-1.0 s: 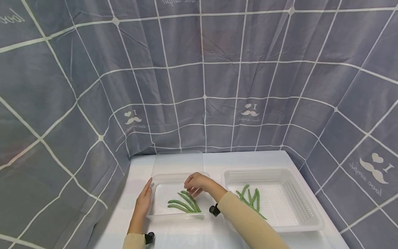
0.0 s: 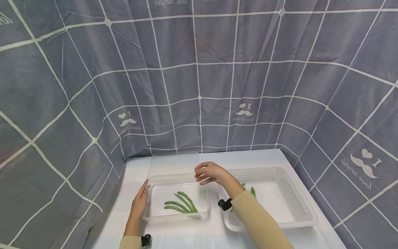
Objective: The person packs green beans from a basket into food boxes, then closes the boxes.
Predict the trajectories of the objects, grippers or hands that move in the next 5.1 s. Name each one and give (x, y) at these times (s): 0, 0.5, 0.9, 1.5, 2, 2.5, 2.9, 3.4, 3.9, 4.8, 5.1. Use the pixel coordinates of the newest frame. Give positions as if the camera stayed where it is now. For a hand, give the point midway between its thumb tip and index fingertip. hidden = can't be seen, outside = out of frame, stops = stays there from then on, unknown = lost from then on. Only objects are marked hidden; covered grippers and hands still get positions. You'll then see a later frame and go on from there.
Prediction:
green bean: (254, 194) (254, 194) (254, 194) (254, 194) (254, 194) (254, 194) (254, 194) (254, 194) (254, 194) (251, 202) (252, 203)
right hand: (193, 172) (208, 171) (212, 172) (222, 174) (232, 177) (245, 181) (250, 183) (253, 188) (256, 196) (251, 197) (251, 195)

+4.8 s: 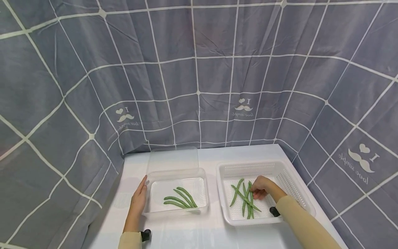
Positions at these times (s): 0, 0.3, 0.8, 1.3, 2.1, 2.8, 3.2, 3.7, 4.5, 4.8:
green bean: (252, 199) (253, 200) (257, 193) (255, 190) (239, 181) (223, 179) (212, 178) (197, 180) (187, 186) (185, 190)
right hand: (251, 193) (251, 191) (250, 184) (247, 181) (231, 171) (215, 168) (204, 166) (189, 170) (178, 179) (176, 183)

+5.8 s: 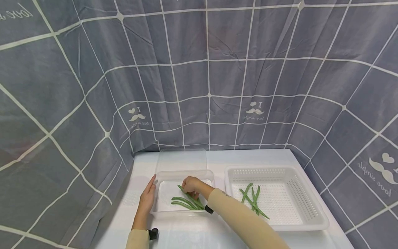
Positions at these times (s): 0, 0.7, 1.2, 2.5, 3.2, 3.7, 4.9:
right hand: (182, 193) (182, 197) (183, 196) (189, 183) (210, 179) (219, 178) (253, 183)

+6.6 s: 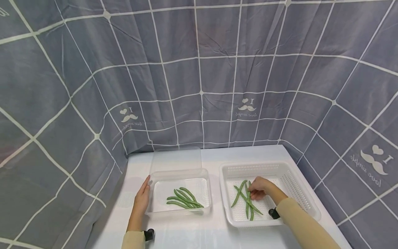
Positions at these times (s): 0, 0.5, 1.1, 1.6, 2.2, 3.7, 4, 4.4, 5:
green bean: (249, 199) (250, 196) (250, 191) (244, 186) (234, 181) (195, 178) (188, 182) (184, 187) (182, 192)
right hand: (247, 193) (247, 187) (242, 180) (236, 174) (226, 170) (188, 168) (180, 172) (176, 181) (174, 188)

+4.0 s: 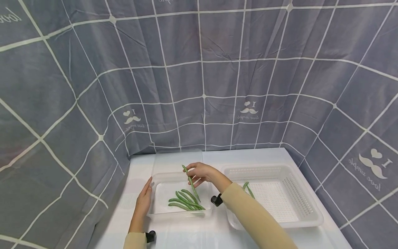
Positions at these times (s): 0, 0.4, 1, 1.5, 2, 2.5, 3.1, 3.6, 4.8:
green bean: (192, 183) (187, 188) (185, 194) (184, 196) (183, 199) stops
right hand: (183, 174) (178, 182) (177, 189) (175, 194) (175, 196) (176, 197) (178, 196) (173, 187) (199, 175)

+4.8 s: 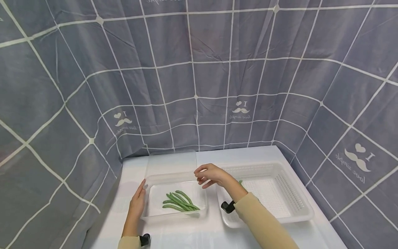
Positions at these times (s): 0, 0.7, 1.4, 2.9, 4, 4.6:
right hand: (192, 175) (208, 172) (228, 177) (250, 192) (245, 196) (246, 195)

